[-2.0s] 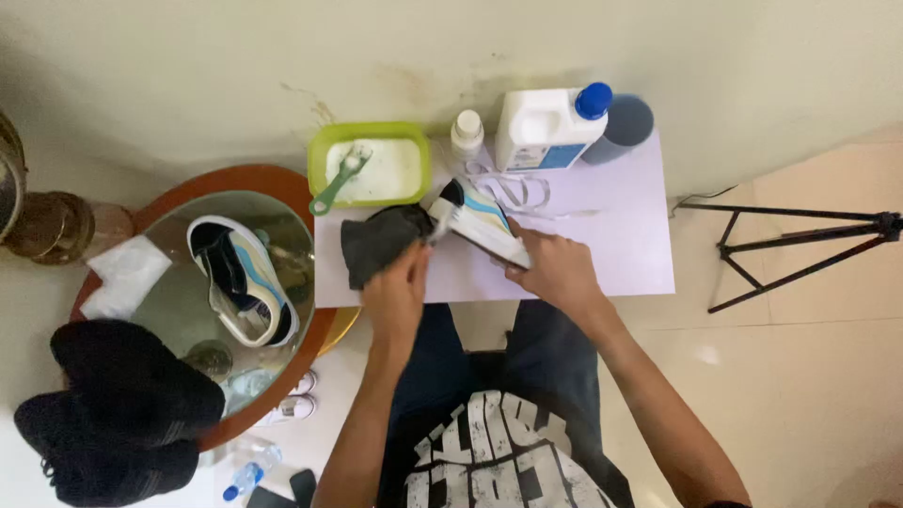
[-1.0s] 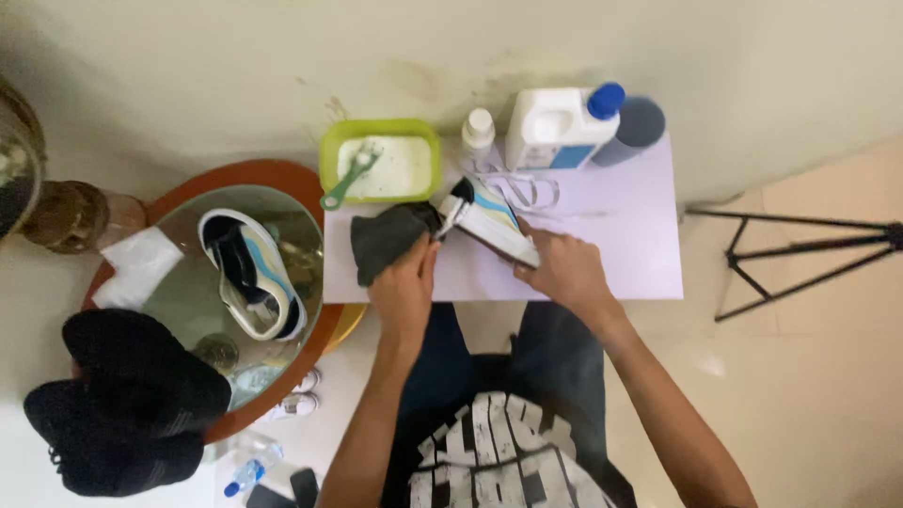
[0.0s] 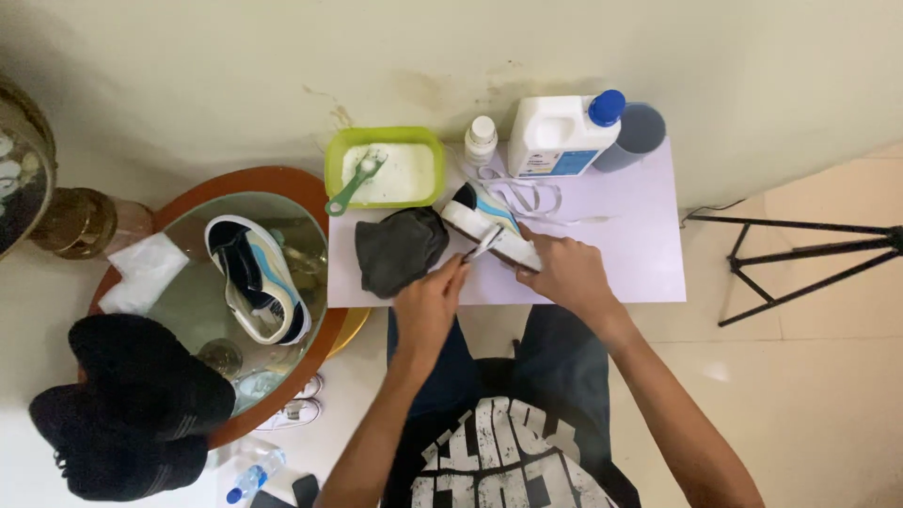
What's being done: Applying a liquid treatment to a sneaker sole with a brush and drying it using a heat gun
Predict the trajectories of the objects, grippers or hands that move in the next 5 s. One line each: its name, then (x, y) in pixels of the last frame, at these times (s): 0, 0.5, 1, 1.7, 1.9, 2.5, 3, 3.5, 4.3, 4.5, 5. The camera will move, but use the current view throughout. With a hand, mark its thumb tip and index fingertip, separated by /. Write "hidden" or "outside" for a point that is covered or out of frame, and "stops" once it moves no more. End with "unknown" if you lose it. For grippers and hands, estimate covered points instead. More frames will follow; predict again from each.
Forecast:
black-handled toothbrush: (481, 247) (510, 250) (495, 261) (487, 242) (484, 251) (466, 245) (476, 242) (457, 228) (475, 247) (498, 250) (484, 245)
left hand: (466, 270)/(463, 256) (500, 273)/(494, 261) (486, 287)/(480, 276) (478, 266)/(472, 253) (471, 281)/(470, 268) (455, 268)/(450, 267) (465, 268)/(458, 257) (449, 251)/(443, 240) (463, 273)/(456, 262) (486, 274)/(482, 264) (471, 268)/(464, 259)

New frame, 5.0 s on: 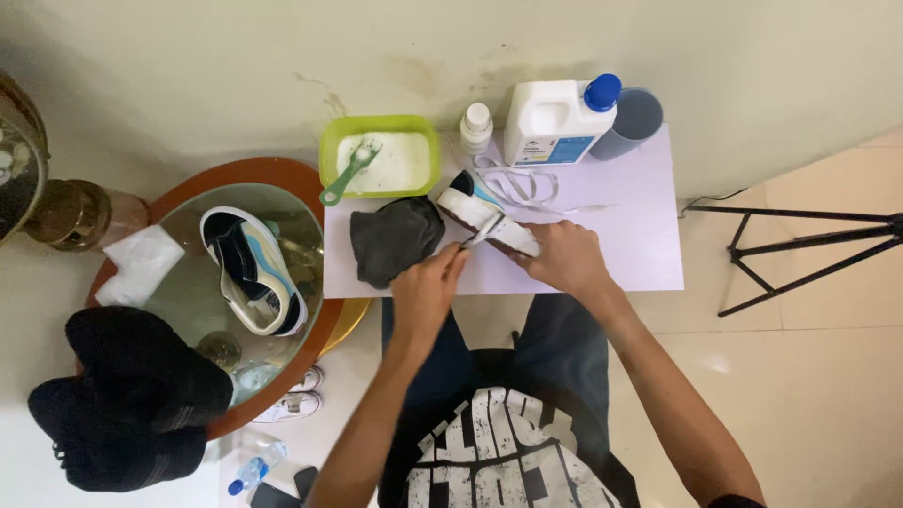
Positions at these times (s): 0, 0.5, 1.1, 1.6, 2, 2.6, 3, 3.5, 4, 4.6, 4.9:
black-handled toothbrush: (480, 234) (488, 248) (501, 249) (443, 212) (468, 239) (478, 234) (503, 252) (387, 185) (398, 153) (389, 183) (389, 183)
left hand: (467, 257)/(460, 249) (473, 272)/(467, 265) (491, 273)/(484, 264) (435, 235)/(429, 234) (466, 265)/(465, 267) (466, 262)/(459, 267) (494, 279)/(489, 277) (387, 206)/(378, 201) (386, 185)/(386, 149) (400, 228)/(351, 222) (396, 246)/(368, 231)

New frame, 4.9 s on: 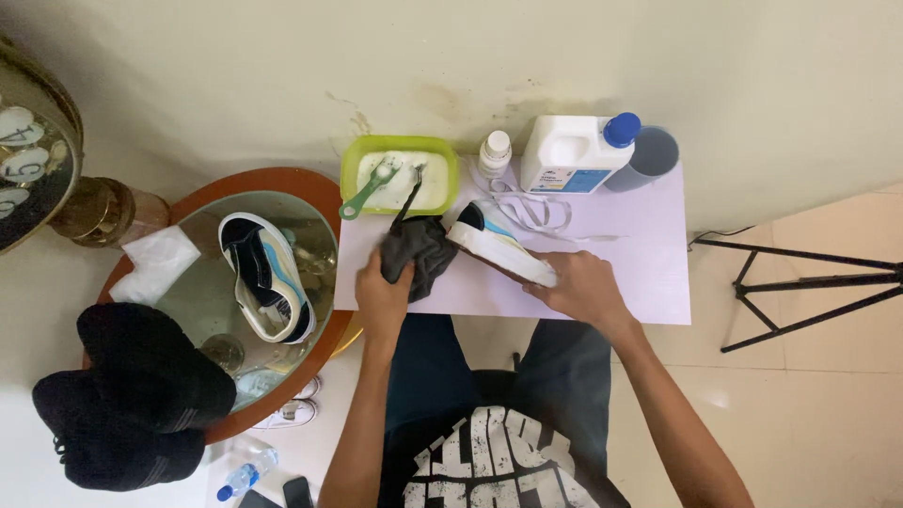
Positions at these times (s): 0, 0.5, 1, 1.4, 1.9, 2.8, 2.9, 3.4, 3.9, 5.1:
black and cream sneaker with blue stripe: (501, 247) (509, 253) (524, 263) (491, 236) (514, 232) (517, 249) (516, 246) (541, 249) (541, 249) (514, 235)
dark gray cloth: (416, 254) (452, 252) (491, 236) (531, 246) (499, 284) (477, 335) (469, 333) (463, 315) (477, 265) (538, 284)
left hand: (411, 260)/(383, 243) (446, 276)/(430, 242) (480, 266)/(489, 233) (540, 285)/(535, 250) (495, 264)/(504, 246) (491, 311)/(513, 295) (453, 322)/(478, 294) (449, 303)/(454, 273) (482, 255)/(478, 225) (541, 290)/(545, 273)
right hand: (528, 289)/(528, 255) (531, 295)/(525, 260) (524, 292)/(523, 263) (540, 286)/(547, 276) (525, 289)/(547, 211) (529, 293)/(551, 209) (527, 292)/(549, 208) (516, 271)/(492, 248) (478, 279)/(486, 235) (543, 294)/(535, 259)

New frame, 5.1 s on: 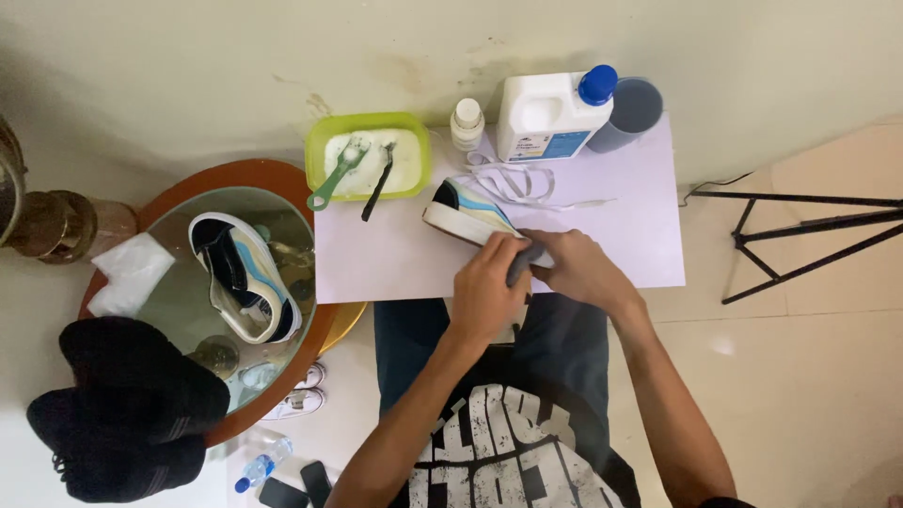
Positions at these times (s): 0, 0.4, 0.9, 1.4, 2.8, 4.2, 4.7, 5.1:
black-handled toothbrush: (378, 183) (378, 183) (378, 183) (346, 178) (336, 173) (372, 178) (471, 236) (461, 242)
dark gray cloth: (519, 262) (422, 239) (366, 237) (350, 252) stops
green plastic scoop: (337, 176) (337, 176) (337, 176) (341, 162) (331, 159) (335, 180) stops
left hand: (525, 267)/(527, 250) (424, 248)/(422, 226) (400, 228)/(374, 212) (350, 178)/(335, 175) (326, 173)/(331, 171) (373, 204)/(372, 192) (455, 259)/(455, 238) (444, 277)/(450, 253)

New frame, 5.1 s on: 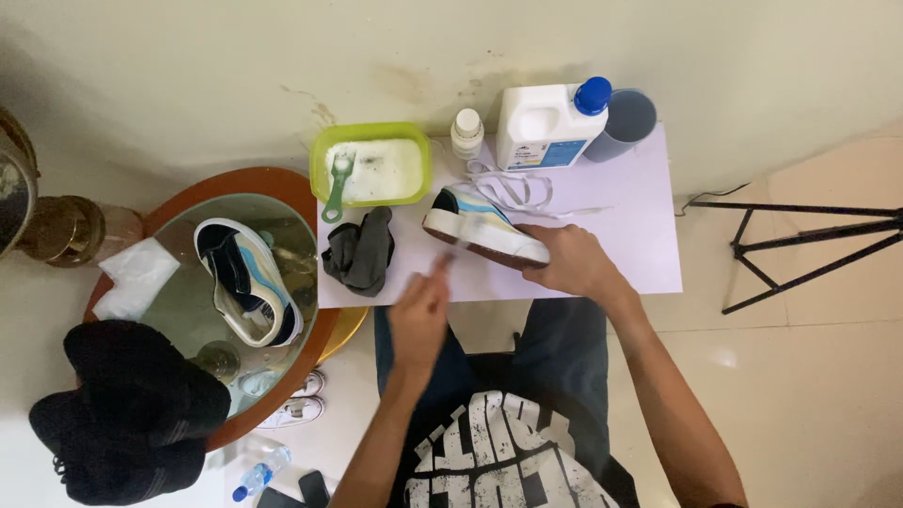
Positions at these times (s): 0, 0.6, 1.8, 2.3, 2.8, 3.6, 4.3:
black-handled toothbrush: (459, 243) (426, 232) (461, 239) (432, 224) (467, 238) (480, 240) (450, 225)
left hand: (443, 281)/(449, 258) (409, 268)/(416, 252) (443, 239)/(436, 249) (408, 230)/(403, 246) (443, 244)/(440, 258) (462, 246)/(458, 258) (429, 232)/(423, 247)
right hand: (521, 271)/(516, 229) (520, 269)/(520, 225) (524, 262)/(527, 227) (522, 257)/(530, 226) (521, 260)/(530, 228) (524, 263)/(533, 236) (521, 267)/(534, 238)

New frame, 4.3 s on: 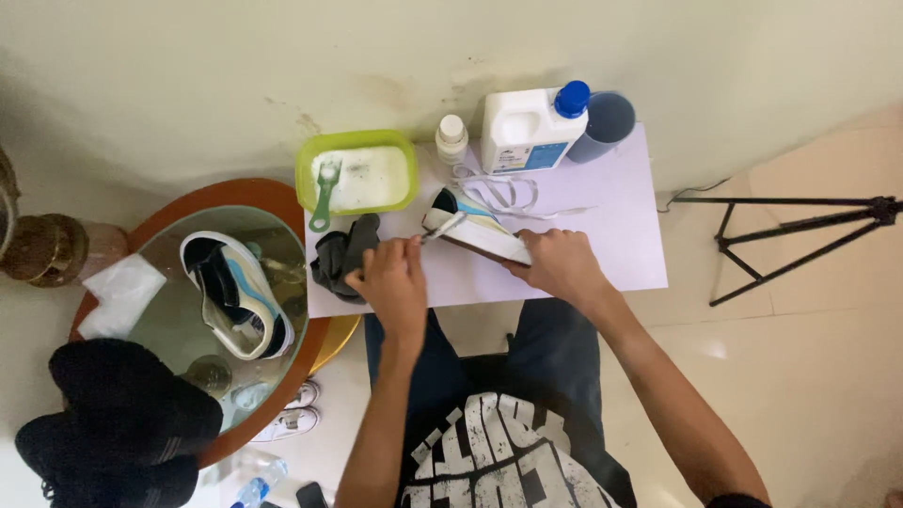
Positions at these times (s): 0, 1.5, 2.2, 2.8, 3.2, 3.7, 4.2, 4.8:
black and cream sneaker with blue stripe: (478, 230) (486, 243) (485, 248) (477, 233) (477, 230) (479, 226) (488, 223) (484, 219)
black-handled toothbrush: (439, 230) (441, 256) (485, 287) (438, 238) (436, 235) (459, 243) (444, 238) (486, 254)
left hand: (418, 238)/(412, 253) (422, 259)/(412, 267) (467, 285)/(456, 287) (419, 246)/(411, 253) (417, 246)/(412, 258) (438, 249)/(431, 262) (425, 244)/(417, 263) (470, 260)/(455, 275)
right hand: (511, 269)/(522, 240) (515, 284)/(523, 255) (513, 288)/(521, 258) (512, 274)/(516, 244) (512, 269)/(518, 240) (509, 264)/(518, 208) (510, 264)/(554, 171) (502, 262)/(539, 167)

